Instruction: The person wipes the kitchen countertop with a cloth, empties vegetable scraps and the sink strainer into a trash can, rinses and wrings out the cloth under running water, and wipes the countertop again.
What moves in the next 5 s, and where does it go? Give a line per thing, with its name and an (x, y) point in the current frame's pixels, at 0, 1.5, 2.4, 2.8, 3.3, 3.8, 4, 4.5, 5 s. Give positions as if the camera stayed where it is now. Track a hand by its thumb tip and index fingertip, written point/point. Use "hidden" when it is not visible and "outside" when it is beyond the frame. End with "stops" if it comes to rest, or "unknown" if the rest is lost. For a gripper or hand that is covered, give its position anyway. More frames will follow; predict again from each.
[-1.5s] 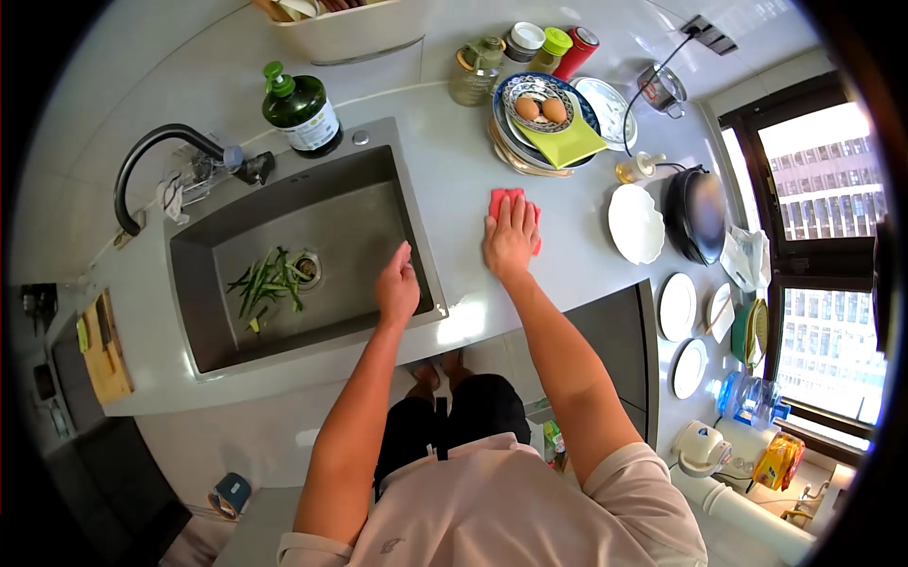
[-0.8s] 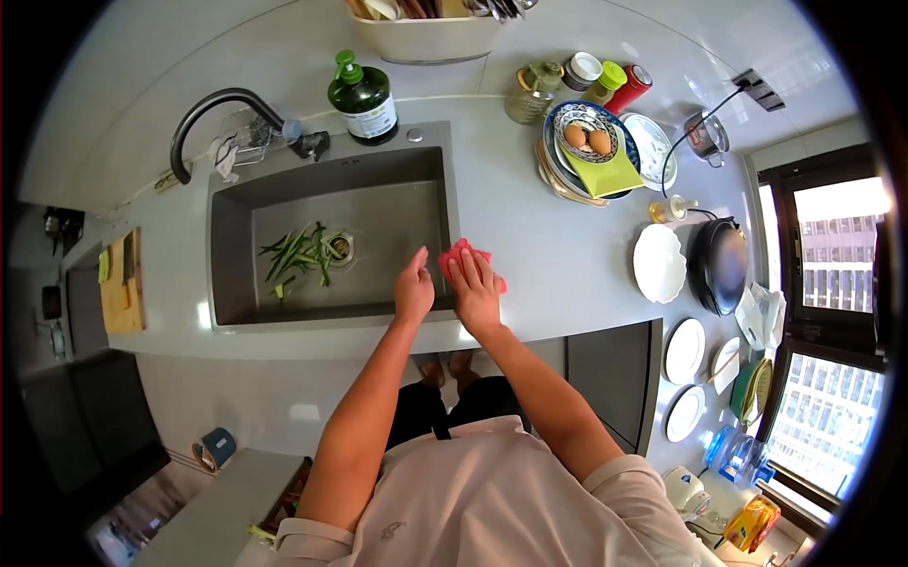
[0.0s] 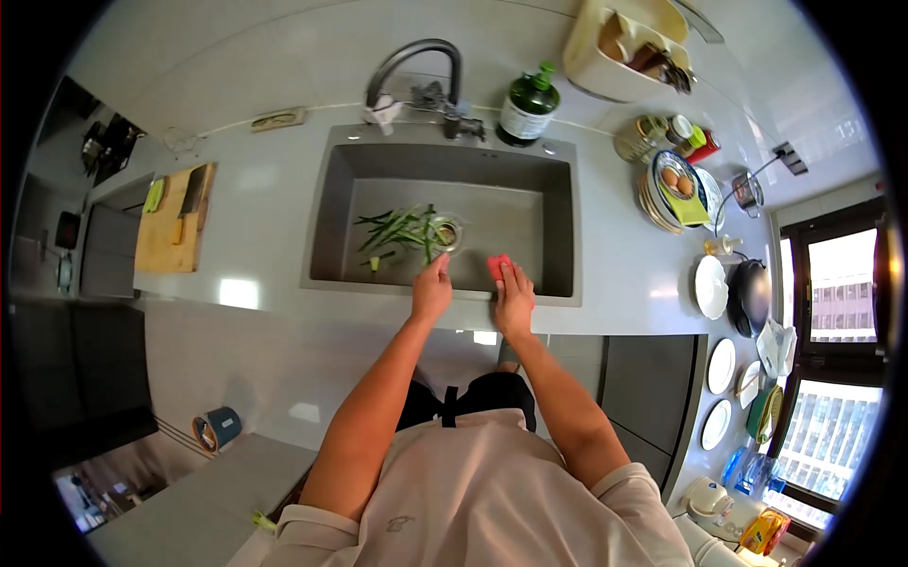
red cloth: (499, 266) (403, 221) (397, 262) (404, 233) (400, 210) (309, 163) (303, 172) (289, 181) (289, 181)
green vegetable scraps: (400, 231) (432, 221) (434, 225) (439, 217) (442, 221) (442, 221) (442, 221) (442, 221) hidden
left hand: (440, 271)/(446, 252) (345, 239)/(348, 221) (357, 246)/(360, 233) (361, 245)/(362, 230) (347, 231)/(349, 216) (294, 205)/(295, 186) (282, 217)/(283, 199) (224, 273)/(217, 258) (180, 388)/(174, 386)
right hand: (499, 281)/(504, 263) (406, 233)/(403, 230) (406, 271)/(404, 270) (406, 244)/(404, 242) (400, 222)/(399, 208) (307, 172)/(316, 154) (304, 181)/(310, 166) (223, 223)/(218, 212) (157, 346)/(151, 345)

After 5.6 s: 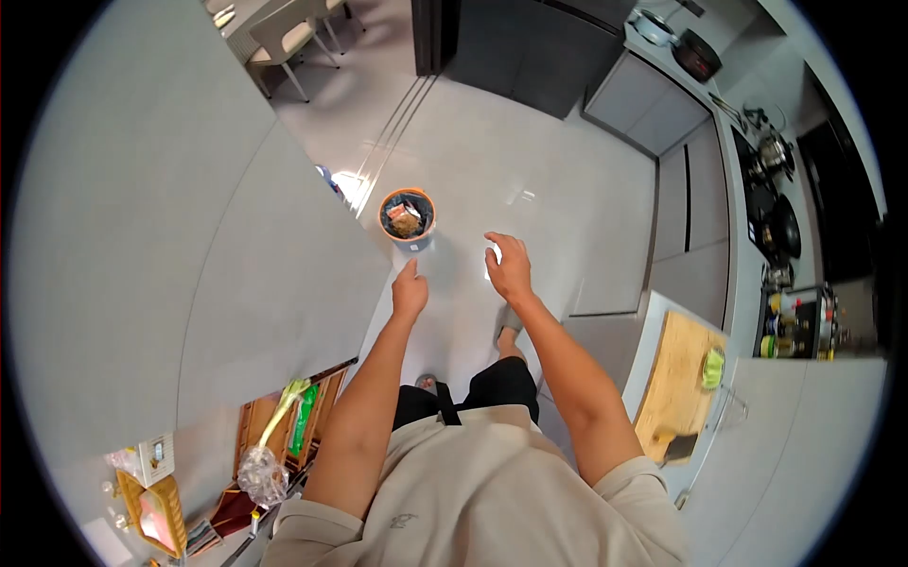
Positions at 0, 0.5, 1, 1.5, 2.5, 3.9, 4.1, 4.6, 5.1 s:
orange-rimmed trash can: (407, 218) (407, 218) (407, 218) (407, 218) (417, 243) (387, 523) (388, 530) (388, 530) (405, 536)
left hand: (417, 276)/(414, 260) (429, 216)/(422, 212) (420, 209)/(410, 214) (437, 238)/(428, 251) (453, 248)/(451, 261) (419, 517)/(419, 521) (419, 519)/(419, 523) (408, 521)/(410, 524) (426, 524)/(430, 527)
right hand: (491, 252)/(488, 236) (471, 151)/(463, 142) (436, 142)/(426, 138) (420, 177)/(410, 177) (409, 207)/(401, 212) (363, 505)/(359, 507) (365, 518)/(360, 521) (370, 518)/(367, 520) (388, 525)/(385, 526)

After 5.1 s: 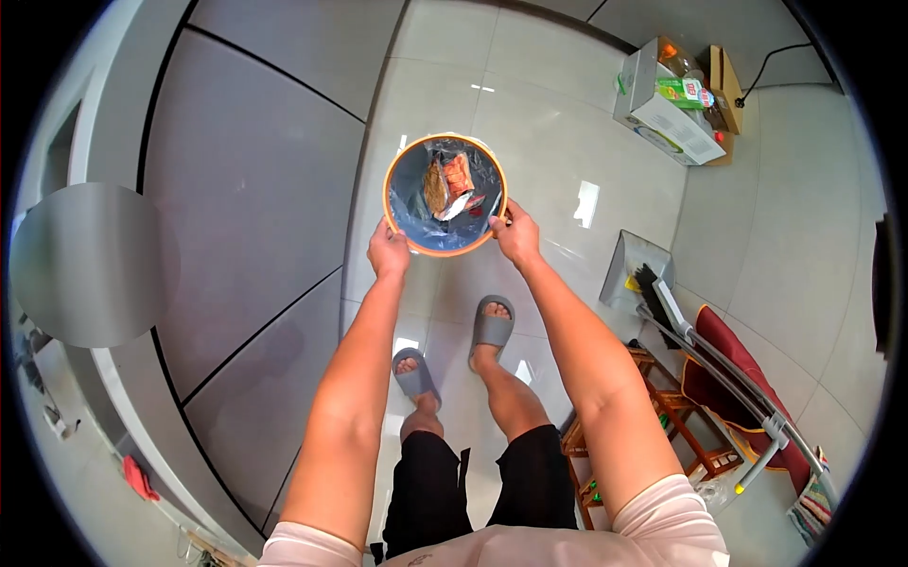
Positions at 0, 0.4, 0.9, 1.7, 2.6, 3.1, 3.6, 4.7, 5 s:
orange-rimmed trash can: (445, 194) (410, 194) stops
green vegetable scraps: (139, 308) (139, 308) (139, 308) (132, 307) (148, 302) (90, 340) hidden (416, 181) (412, 168)
left hand: (400, 233)/(390, 215) (378, 279)/(358, 248) (136, 499)/(98, 451) (143, 350)/(113, 322) (141, 315)/(135, 302) (84, 345)/(79, 328) unknown
right hand: (492, 220)/(499, 200) (464, 240)/(496, 213) (124, 443)/(98, 384) (144, 359)/(117, 288) (134, 300)/(130, 288) (71, 338)/(69, 328) unknown

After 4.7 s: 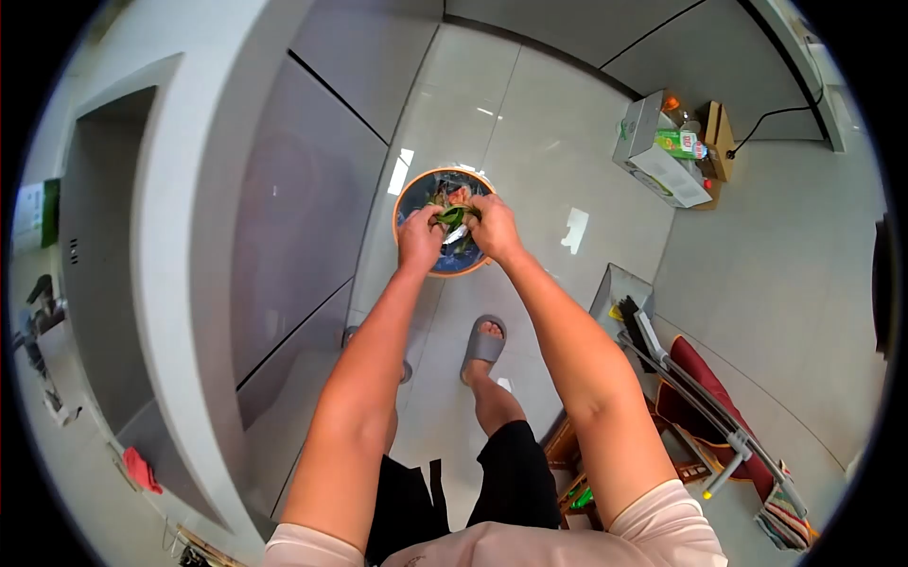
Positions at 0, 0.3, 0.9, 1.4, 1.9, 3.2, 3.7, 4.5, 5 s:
metal sink strainer: hidden hidden (181, 303) (181, 303) (181, 303) (182, 304) (176, 308) (86, 327) (144, 452)
left hand: (441, 227)/(438, 203) (436, 237)/(430, 207) (317, 359)/(289, 280) (137, 383)/(117, 357) (191, 344)/(178, 326) (182, 330)/(162, 314) (177, 330)/(163, 306) (96, 355)/(75, 323) (185, 479)/(95, 407)
right hand: (467, 219)/(464, 200) (481, 220)/(478, 194) (354, 252)/(351, 203) (94, 352)/(85, 326) (183, 300)/(185, 294) (183, 302)/(184, 298) (177, 298)/(180, 285) (87, 321)/(87, 300) (154, 483)/(121, 390)

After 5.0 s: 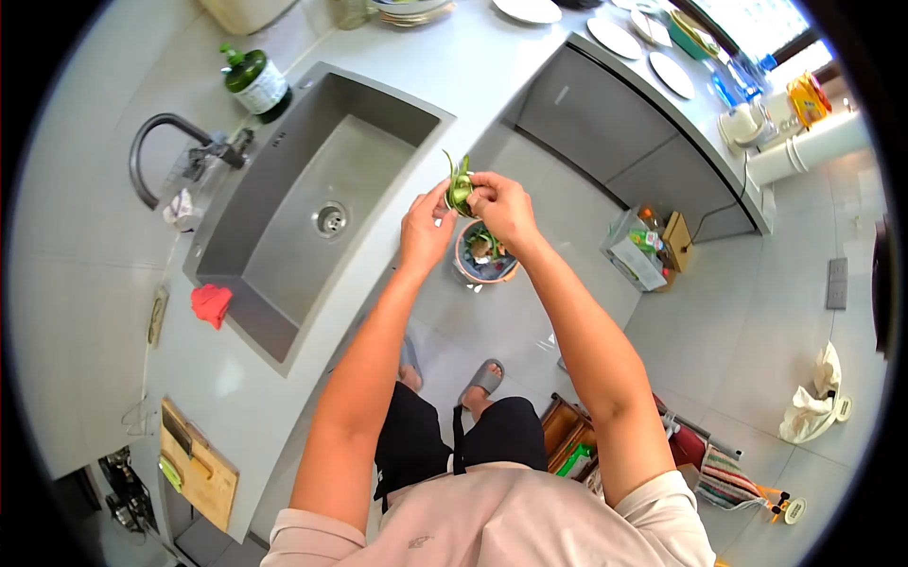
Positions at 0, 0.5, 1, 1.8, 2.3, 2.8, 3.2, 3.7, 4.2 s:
metal sink strainer: (463, 196) (501, 255) (489, 256) (499, 267) (504, 268) (505, 256) stops
left hand: (454, 214)/(447, 180) (499, 269)/(495, 244) (488, 264)/(487, 232) (482, 285)/(481, 253) (484, 285)/(483, 253) (485, 284)/(484, 253) (485, 284)/(485, 255) (486, 283)/(487, 257) (489, 277)/(487, 255)
right hand: (473, 197)/(472, 182) (509, 256)/(508, 249) (503, 254)/(507, 242) (499, 274)/(504, 258) (505, 275)/(510, 258) (502, 263)/(512, 249) (507, 269)/(514, 255) (504, 261)/(514, 249) (504, 263)/(516, 248)

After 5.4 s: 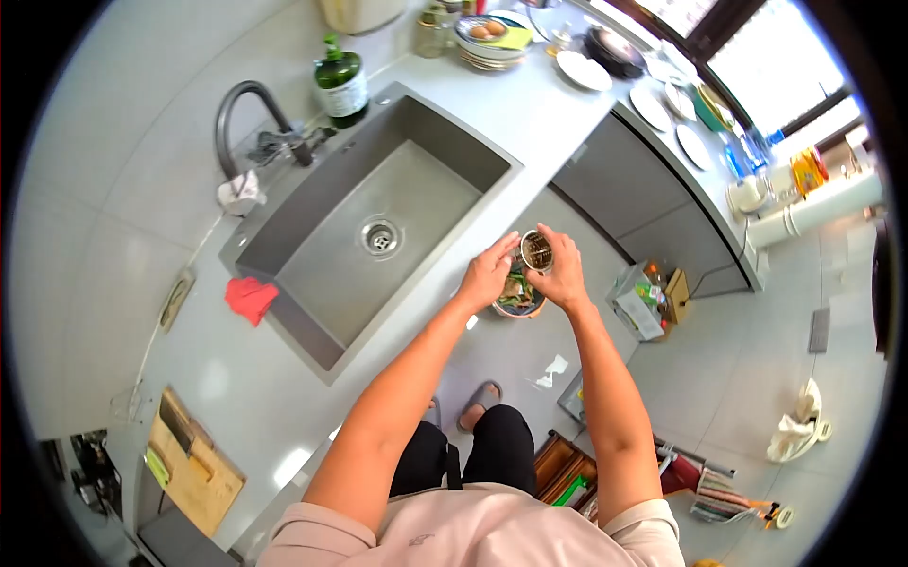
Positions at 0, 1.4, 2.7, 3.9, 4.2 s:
metal sink strainer: (536, 251) (370, 232) stops
left hand: (507, 258)/(512, 233) (354, 267)/(349, 256) (314, 194)/(303, 173) (320, 212)/(302, 202) (296, 272)/(280, 267)
right hand: (530, 272)/(540, 229) (378, 248)/(371, 218) (324, 163)/(325, 143) (330, 185)/(328, 168) (295, 248)/(292, 243)

